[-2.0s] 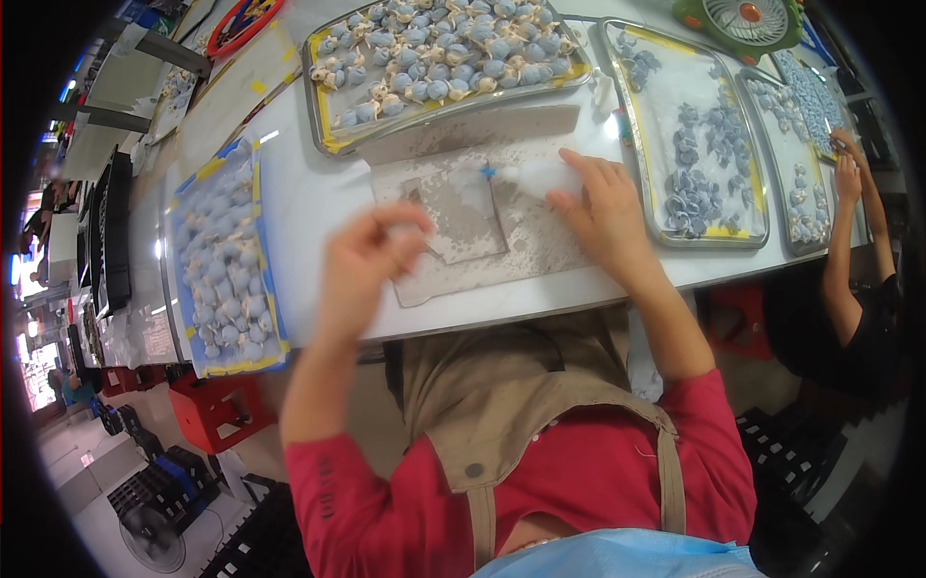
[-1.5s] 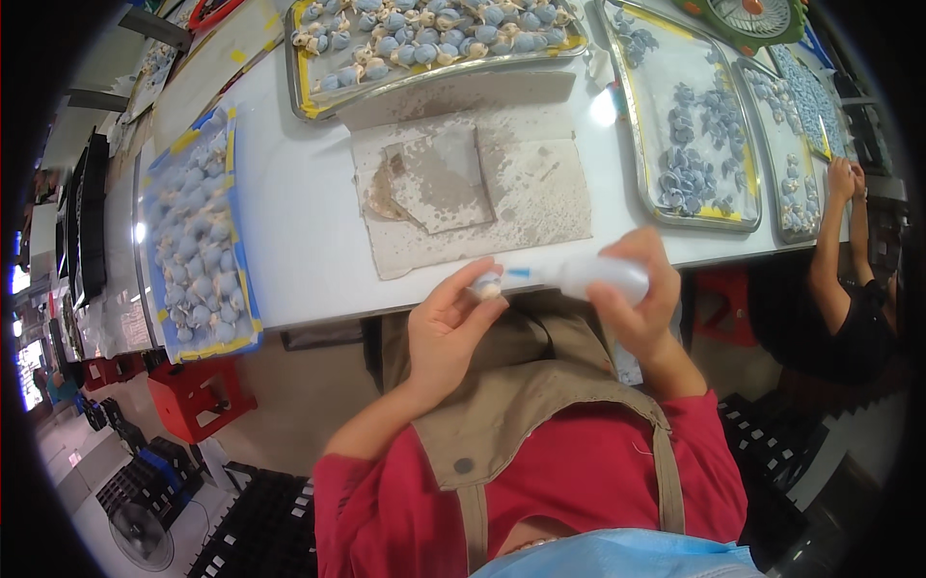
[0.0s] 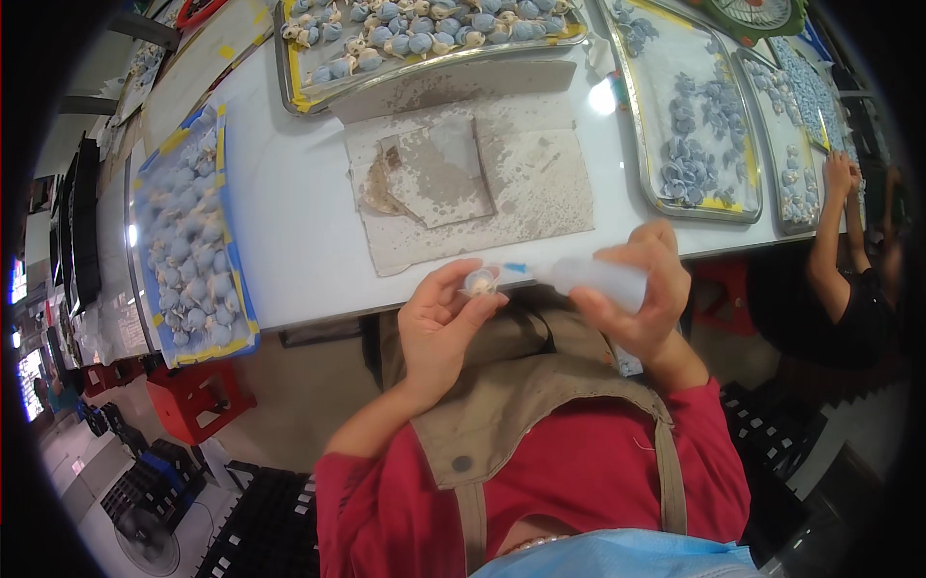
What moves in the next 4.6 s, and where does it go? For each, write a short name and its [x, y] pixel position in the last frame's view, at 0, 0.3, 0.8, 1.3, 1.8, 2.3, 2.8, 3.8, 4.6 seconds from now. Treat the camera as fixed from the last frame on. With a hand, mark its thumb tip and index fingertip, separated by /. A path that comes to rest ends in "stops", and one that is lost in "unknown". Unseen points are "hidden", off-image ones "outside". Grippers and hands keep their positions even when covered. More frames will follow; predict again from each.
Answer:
translucent glue bottle with blue nozzle: [590, 280] [552, 165] [543, 149] stops
small doll head with blue hair: [480, 283] [484, 288] [508, 288] [508, 283] [478, 259] [435, 291] [466, 321] [500, 298] [499, 309]
small blue doll hair piece: hidden hidden hidden [669, 91] [630, 164] [576, 253] [518, 338] [508, 293] [508, 305]
left hand: [487, 300]/[476, 263] [486, 305]/[481, 262] [510, 304]/[505, 264] [510, 299]/[506, 257] [474, 270]/[471, 234] [429, 306]/[424, 261] [468, 334]/[461, 295] [508, 318]/[501, 271] [508, 328]/[498, 279]
right hand: [574, 281]/[604, 254] [563, 163]/[569, 158] [683, 111]/[690, 96] [666, 104]/[662, 90] [589, 256]/[589, 245] [486, 255]/[482, 239] [518, 349]/[506, 324] [530, 306]/[528, 295] [538, 324]/[528, 307]

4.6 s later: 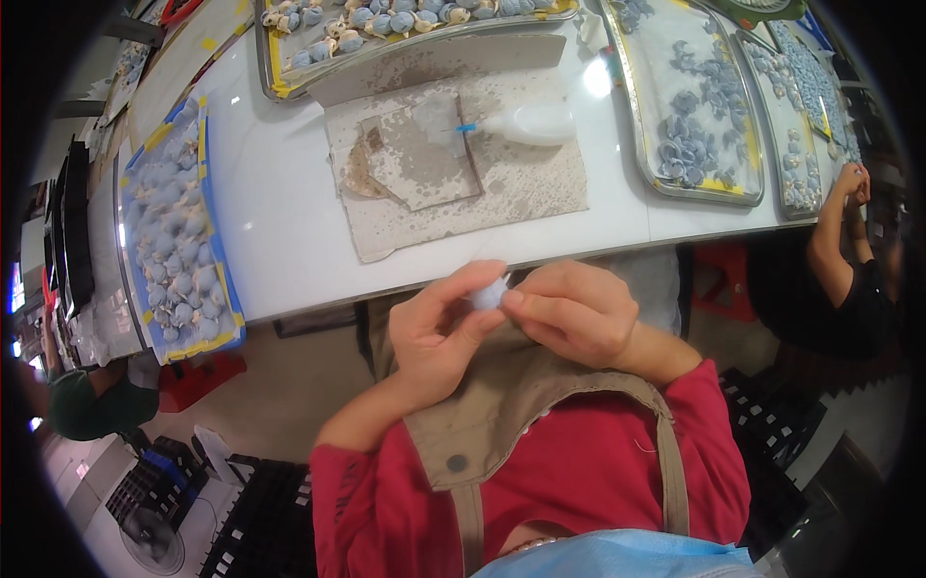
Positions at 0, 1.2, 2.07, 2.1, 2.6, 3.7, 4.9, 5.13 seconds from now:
translucent glue bottle with blue nozzle: [531, 126] [531, 126] [531, 126] [531, 126] [531, 134] [586, 292] [567, 170] [535, 131]
small doll head with blue hair: hidden hidden [316, 56] [316, 56] [302, 141] [472, 279] [464, 267] [478, 276]
left hand: [496, 315]/[485, 263] [490, 317]/[483, 276] [303, 61]/[302, 45] [304, 61]/[304, 45] [316, 152]/[303, 116] [485, 295]/[469, 253] [458, 278]/[457, 246] [452, 282]/[472, 252]
right hand: [528, 311]/[517, 292] [509, 311]/[507, 306] [551, 168]/[552, 155] [554, 162]/[555, 148] [526, 155]/[544, 112] [558, 305]/[595, 268] [555, 176]/[580, 160] [539, 137]/[558, 121]

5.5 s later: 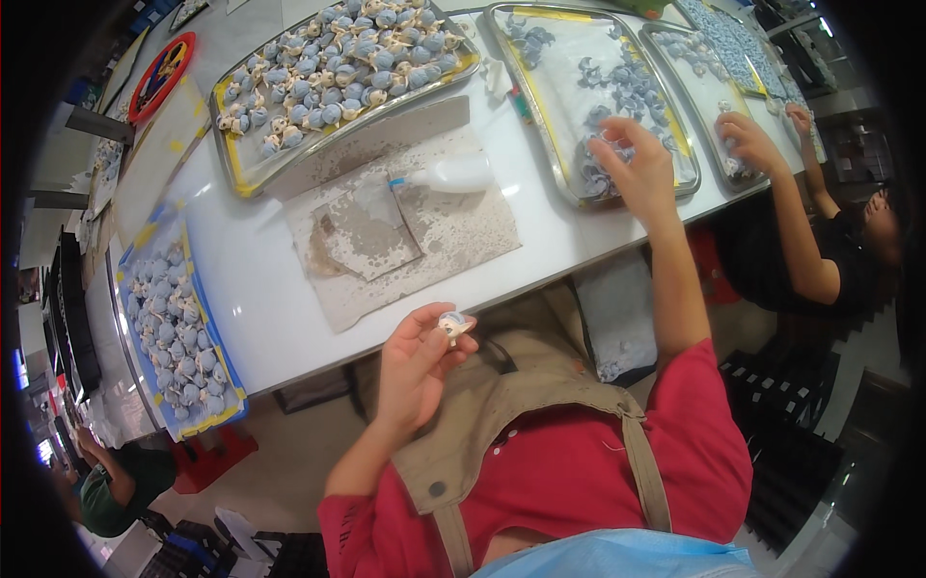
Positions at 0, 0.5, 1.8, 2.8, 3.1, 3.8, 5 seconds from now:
small doll head with blue hair: [456, 325] [458, 325] [449, 322] [441, 324] [441, 329] [438, 341] [422, 331]
small blue doll hair piece: hidden [597, 118] [453, 316] [445, 320] [444, 325] [443, 338] [426, 328]
left hand: [439, 332]/[448, 308] [454, 336]/[451, 307] [455, 343]/[444, 298] [447, 336]/[441, 302] [445, 341]/[442, 305] [447, 360]/[438, 320] [433, 336]/[425, 309]
right hand: [600, 146]/[604, 128] [593, 126]/[602, 109] [474, 328]/[471, 313] [465, 330]/[462, 324] [471, 337]/[461, 329] [470, 352]/[461, 343] [459, 337]/[445, 326]

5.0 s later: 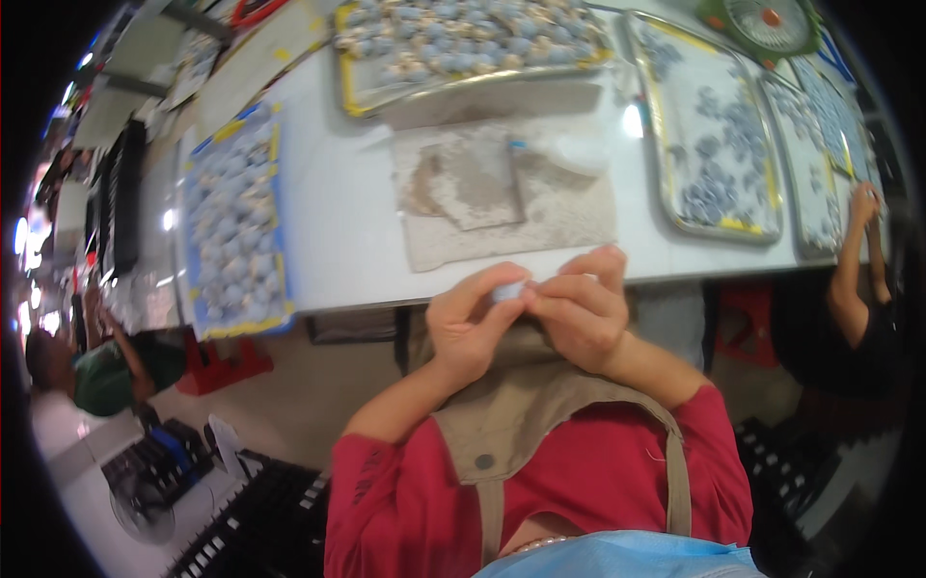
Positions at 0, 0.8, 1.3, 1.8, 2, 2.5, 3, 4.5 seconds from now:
translucent glue bottle with blue nozzle: [572, 153] [572, 153] [572, 153] [603, 202] [623, 268] [614, 315] [612, 314] [561, 161]
small doll head with blue hair: hidden hidden [406, 74] [518, 282] [519, 287] [519, 298] [519, 295] [550, 297]
left hand: [516, 300]/[516, 271] [374, 53]/[373, 40] [387, 72]/[394, 61] [516, 295]/[513, 252] [524, 301]/[518, 261] [532, 316]/[522, 277] [530, 314]/[521, 276] [550, 316]/[549, 277]
right hand: [540, 309]/[535, 294] [561, 260]/[560, 250] [593, 167]/[603, 134] [596, 223]/[610, 196] [613, 280]/[636, 246] [592, 325]/[629, 292] [591, 321]/[627, 293] [691, 154]/[689, 143]

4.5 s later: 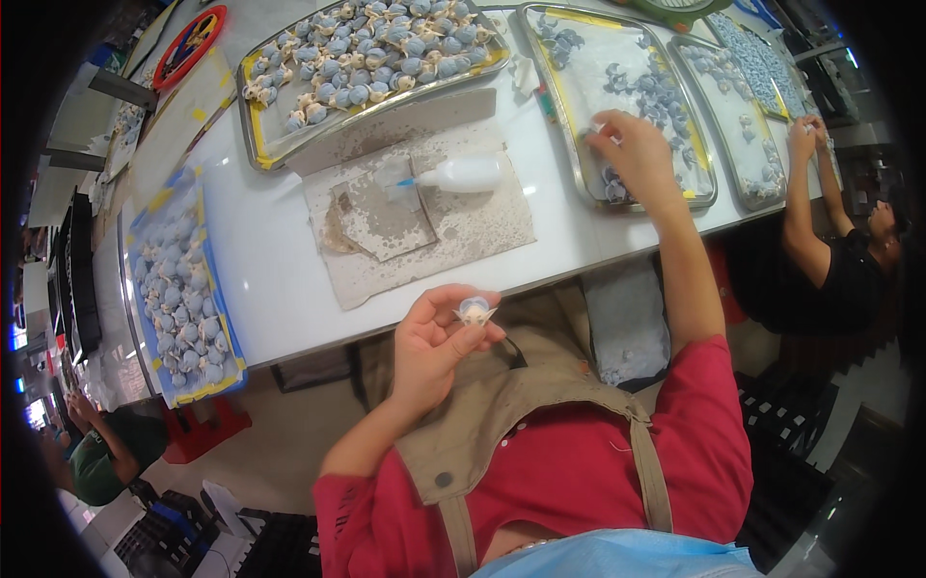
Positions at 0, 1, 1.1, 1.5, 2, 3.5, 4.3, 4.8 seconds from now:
small doll head with blue hair: [475, 311] [453, 306] [456, 308] [458, 306] [461, 311] [466, 334] [443, 334] hidden
small blue doll hair piece: [593, 129] [456, 299] [459, 300] [462, 300] [464, 308] [470, 332] [447, 331] hidden
left hand: [477, 330]/[471, 291] [466, 325]/[452, 278] [468, 326]/[452, 279] [474, 326]/[457, 279] [472, 326]/[462, 282] [471, 349]/[470, 316] [437, 339]/[434, 309] [169, 264]/[153, 256]
right hand: [603, 134]/[600, 124] [482, 313]/[475, 300] [482, 316]/[476, 301] [484, 320]/[483, 302] [484, 321]/[484, 304] [476, 343]/[451, 309] [457, 336]/[438, 290] [498, 221]/[490, 204]

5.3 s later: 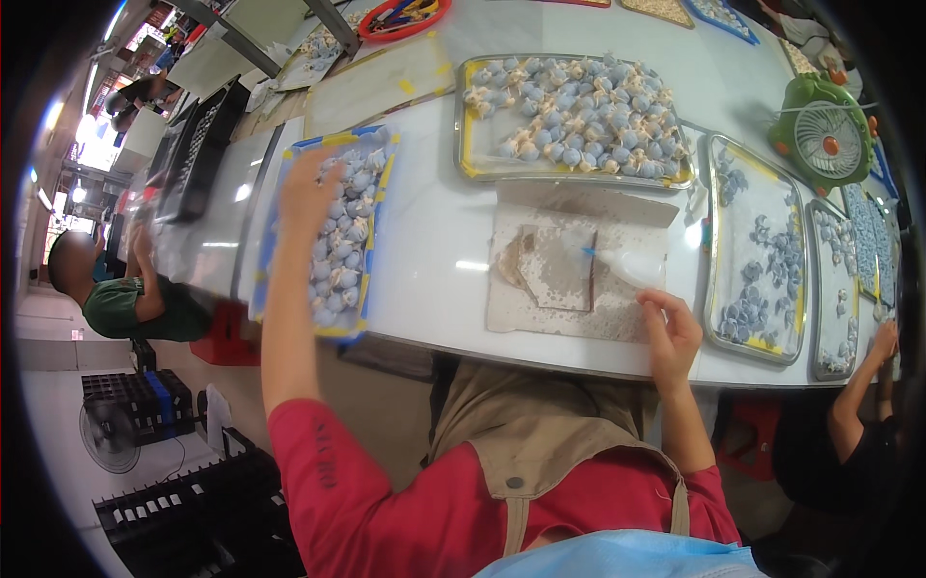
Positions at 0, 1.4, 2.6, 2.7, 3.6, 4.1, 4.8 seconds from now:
translucent glue bottle with blue nozzle: [632, 266] [633, 267] [647, 385] [641, 387] [644, 380] [651, 318] [637, 267]
small doll head with blue hair: hidden [515, 255] [562, 359] [562, 362] [565, 359] [559, 351] [584, 370]
left hand: [326, 166]/[322, 158] [519, 261]/[522, 222] [573, 377]/[572, 344] [574, 376]/[572, 346] [572, 376]/[568, 344] [561, 362]/[559, 334] [580, 382]/[586, 354]
right hand: [651, 306]/[648, 295] [657, 274]/[669, 253] [629, 391]/[660, 371] [620, 394]/[654, 373] [624, 385]/[656, 370] [644, 316]/[661, 307] [748, 268]/[752, 251]

